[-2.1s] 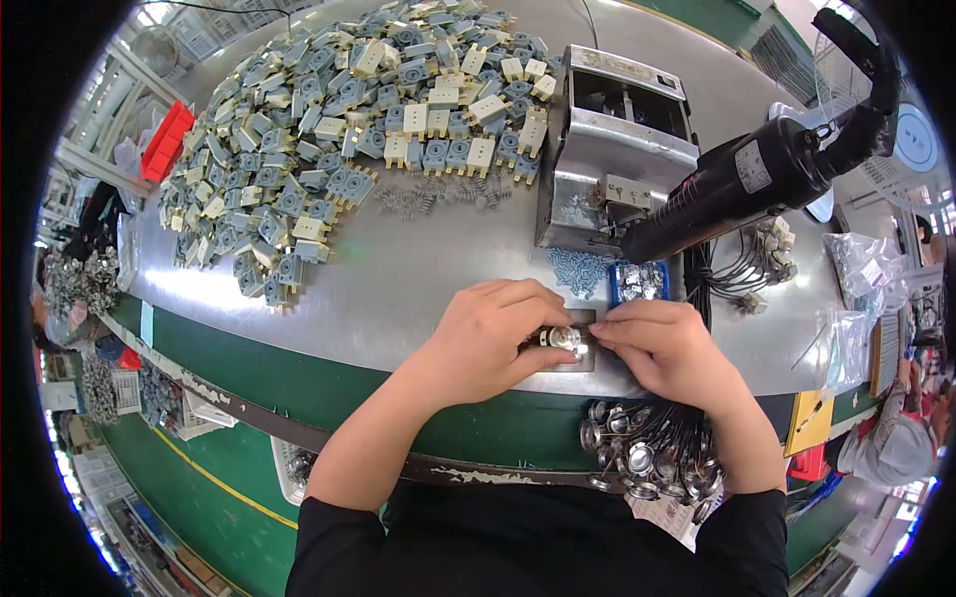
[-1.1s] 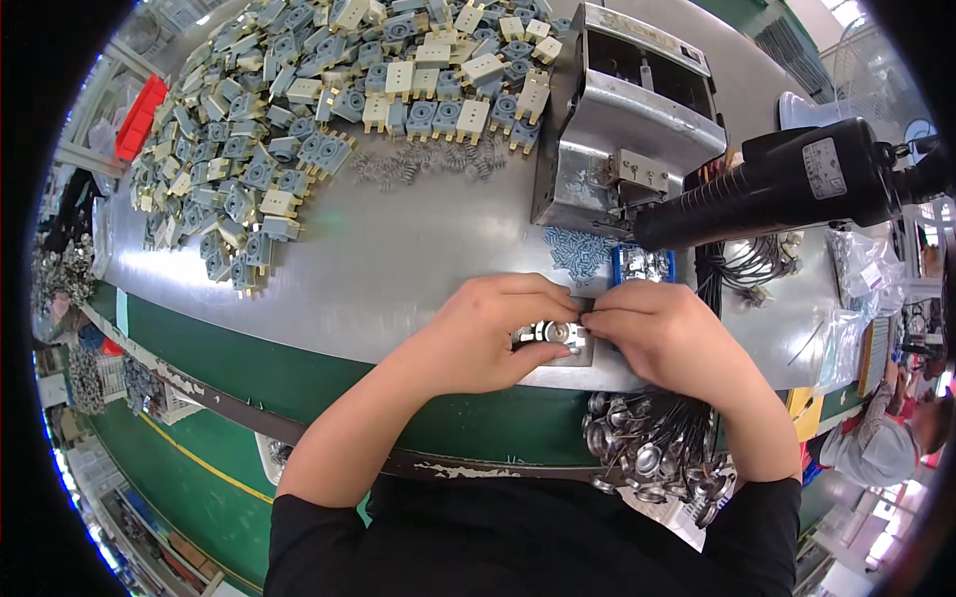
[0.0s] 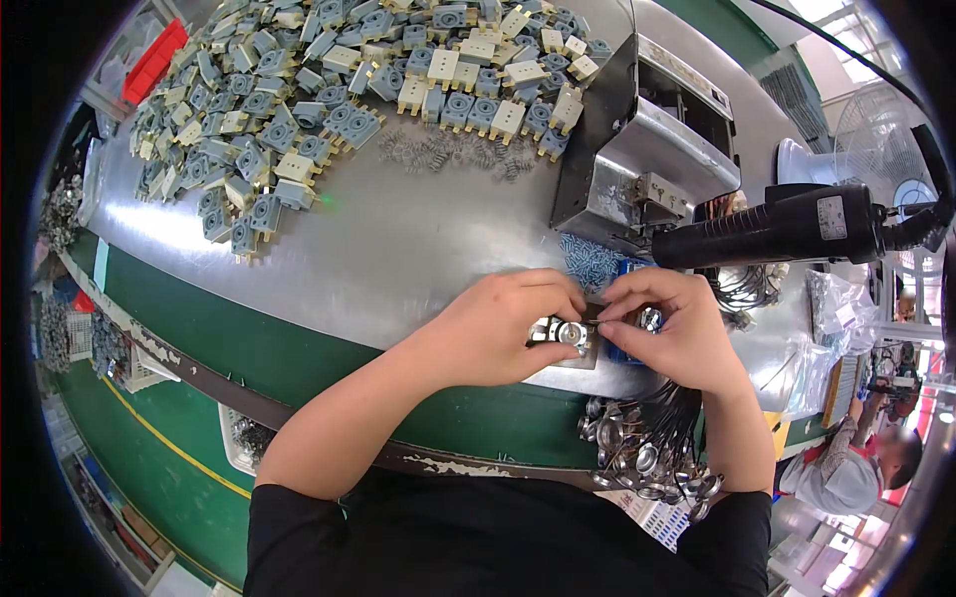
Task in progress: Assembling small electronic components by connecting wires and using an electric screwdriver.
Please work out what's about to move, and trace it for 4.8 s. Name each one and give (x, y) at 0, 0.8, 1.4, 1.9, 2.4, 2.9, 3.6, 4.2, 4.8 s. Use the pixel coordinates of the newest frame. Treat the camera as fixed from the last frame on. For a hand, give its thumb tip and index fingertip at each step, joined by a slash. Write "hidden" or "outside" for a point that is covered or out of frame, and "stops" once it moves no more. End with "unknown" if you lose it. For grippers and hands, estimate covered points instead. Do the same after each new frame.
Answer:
black electric screwdriver: (777, 230) (777, 230) (787, 215) (806, 177) (796, 186) (766, 309) (753, 357) (792, 326) (809, 186)
right hand: (613, 325)/(606, 300) (600, 326)/(601, 291) (871, 268)/(756, 139) (896, 236)/(781, 105) (892, 253)/(761, 112) (878, 374)/(743, 174) (850, 392)/(721, 213) (891, 403)/(798, 180) (899, 248)/(791, 107)

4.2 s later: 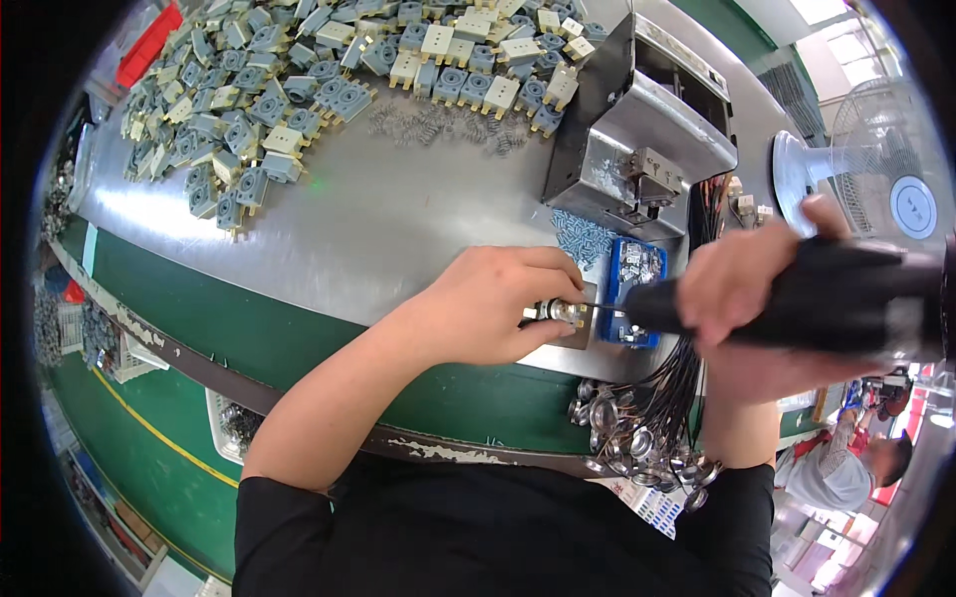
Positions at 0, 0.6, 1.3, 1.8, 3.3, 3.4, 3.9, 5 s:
black electric screwdriver: (792, 301) (800, 170) (785, 237) (738, 258) (738, 200) (725, 197) stops
round metal sensor capsule with black wire: (560, 310) (551, 314) (558, 311) (559, 313) (566, 334) (568, 343) (556, 321) hidden
grey and cream switch housing: (545, 312) (536, 316) (543, 314) (546, 315) (554, 337) (555, 347) (537, 326) hidden
left hand: (558, 329)/(571, 303) (550, 335)/(565, 306) (557, 332)/(566, 304) (561, 335)/(560, 307) (564, 345)/(576, 320) (565, 358)/(575, 339) (553, 332)/(558, 309) (539, 360)/(550, 329)
right hand: (894, 381)/(795, 152) (897, 230)/(786, 91) (909, 291)/(760, 91) (866, 336)/(690, 117) (846, 267)/(709, 115) (761, 297)/(706, 164) (579, 348)/(588, 317) (779, 246)/(786, 244)

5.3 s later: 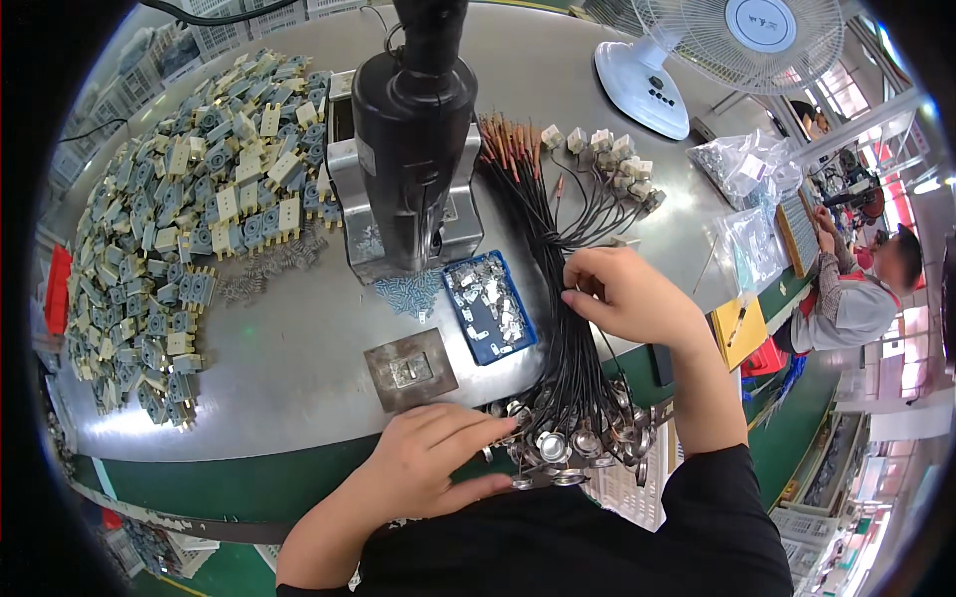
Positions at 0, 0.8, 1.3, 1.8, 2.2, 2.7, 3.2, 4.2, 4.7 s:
round metal sensor capsule with black wire: (469, 438) (444, 413) (492, 458) (378, 418) (367, 395) (413, 389) (437, 416) (451, 423) (398, 372)
left hand: (505, 479)/(507, 428) (458, 424)/(461, 400) (497, 463)/(501, 439) (431, 412)/(413, 365) (386, 385)/(367, 374) (415, 401)/(435, 366) (429, 427)/(449, 386) (465, 451)/(464, 422) (405, 375)/(420, 362)
right hand: (574, 300)/(580, 292) (568, 379)/(555, 366) (701, 185)/(687, 184) (458, 381)/(444, 364) (426, 372)/(416, 357) (455, 391)/(450, 385) (463, 422)/(475, 411) (435, 422)/(434, 386) (455, 383)/(397, 356)

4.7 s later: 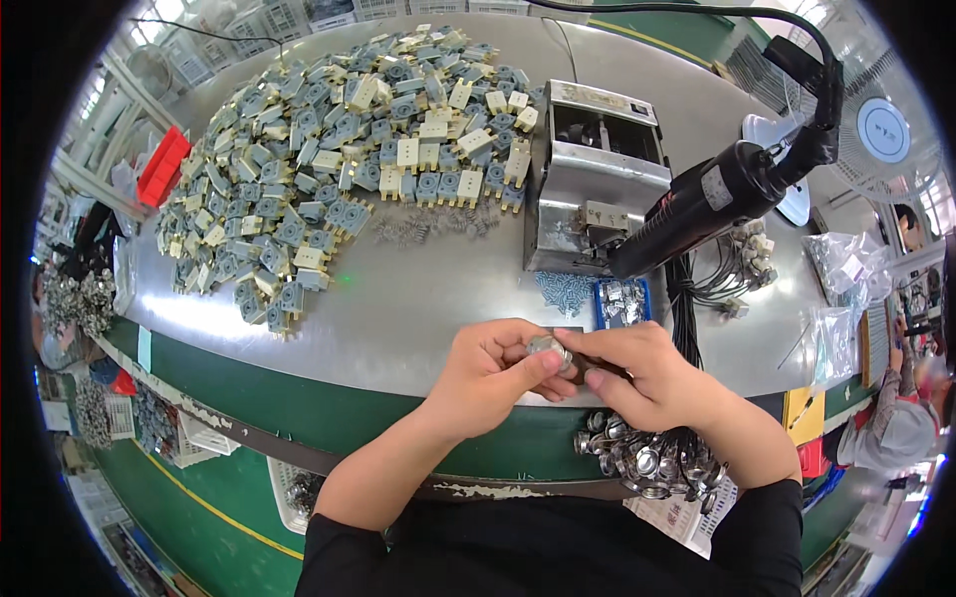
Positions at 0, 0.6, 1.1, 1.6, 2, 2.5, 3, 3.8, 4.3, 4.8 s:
round metal sensor capsule with black wire: (548, 352) (549, 349) (544, 349) (547, 345) (552, 347) (568, 366) (583, 370) (576, 377) (600, 353) (674, 302)
grey and cream switch housing: hidden hidden hidden hidden hidden hidden (331, 307) (489, 353) (533, 343) (539, 362)
left hand: (553, 356)/(564, 350) (549, 355)/(554, 351) (550, 347)/(562, 353) (556, 347)/(555, 361) (555, 342)/(565, 361) (328, 288)/(303, 253) (338, 320)/(331, 297) (473, 364)/(492, 299) (533, 366)/(538, 311) (545, 374)/(549, 349)
right hand: (595, 375)/(559, 337) (594, 364)/(563, 330) (595, 368)/(558, 331) (584, 367)/(561, 337) (588, 367)/(563, 337) (636, 356)/(635, 339) (642, 349)/(635, 335) (650, 349)/(643, 341) (651, 337)/(649, 329) (655, 326)/(662, 318)

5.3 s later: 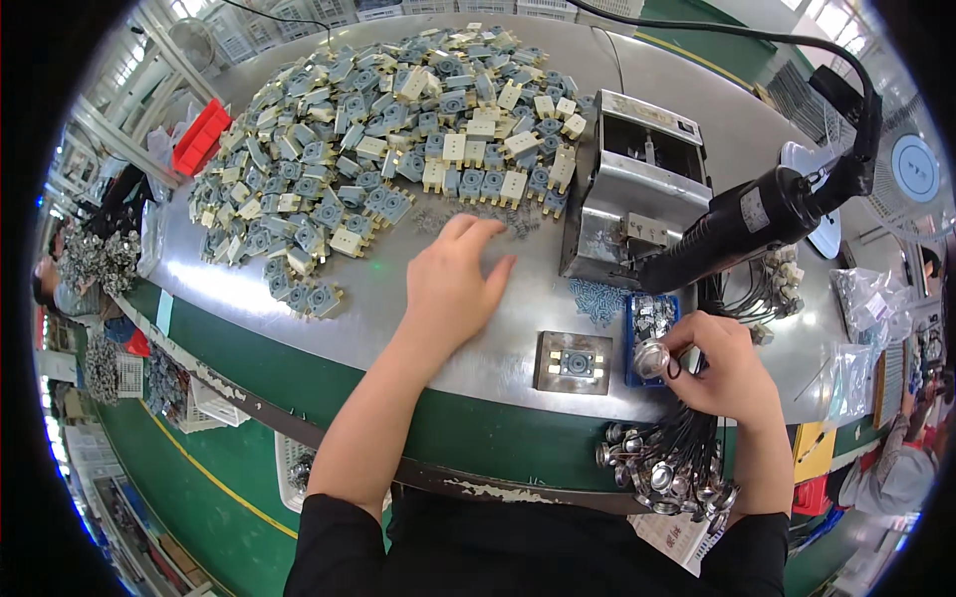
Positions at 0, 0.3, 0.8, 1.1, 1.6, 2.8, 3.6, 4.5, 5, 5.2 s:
round metal sensor capsule with black wire: (651, 360) (660, 362) (656, 362) (650, 364) (630, 325) (613, 335) (661, 309) (583, 352) (579, 365) (579, 364)
left hand: (516, 266)/(508, 239) (515, 243)/(508, 231) (499, 255)/(496, 234) (499, 271)/(504, 242) (538, 328)/(547, 285) (536, 322)/(537, 311) (567, 367)/(575, 351) (582, 369)/(590, 329) (581, 385)/(580, 353) (581, 385)/(583, 355)
right hand: (667, 366)/(671, 352) (674, 372)/(654, 353) (669, 376)/(652, 363) (656, 374)/(640, 362) (604, 361)/(604, 336) (589, 365)/(597, 345) (673, 348)/(669, 335) (616, 361)/(609, 349) (610, 362)/(607, 356) (610, 364)/(605, 359)

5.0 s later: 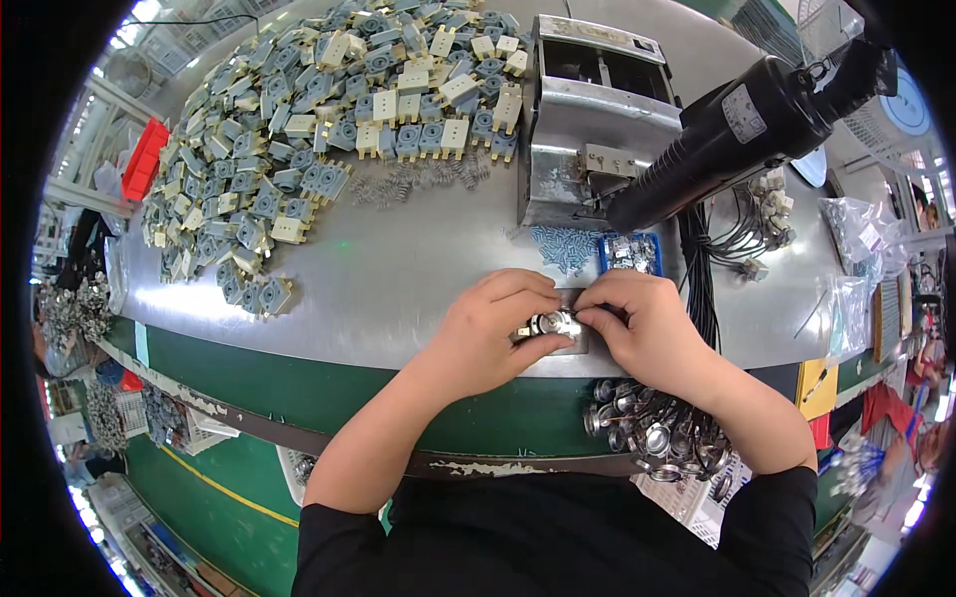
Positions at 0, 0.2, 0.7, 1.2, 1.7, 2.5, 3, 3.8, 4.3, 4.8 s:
black electric screwdriver: (720, 145) (720, 145) (720, 145) (720, 145) (720, 145) (720, 145) (721, 163) (732, 85) (711, 118) (698, 229)
right hand: (589, 315)/(585, 309) (589, 318)/(582, 313) (611, 318)/(586, 304) (612, 310)/(585, 293) (591, 302)/(579, 273) (587, 304)/(585, 269) (808, 202)/(670, 78) (850, 109)/(698, 26) (845, 149)/(671, 52) (857, 272)/(651, 118)

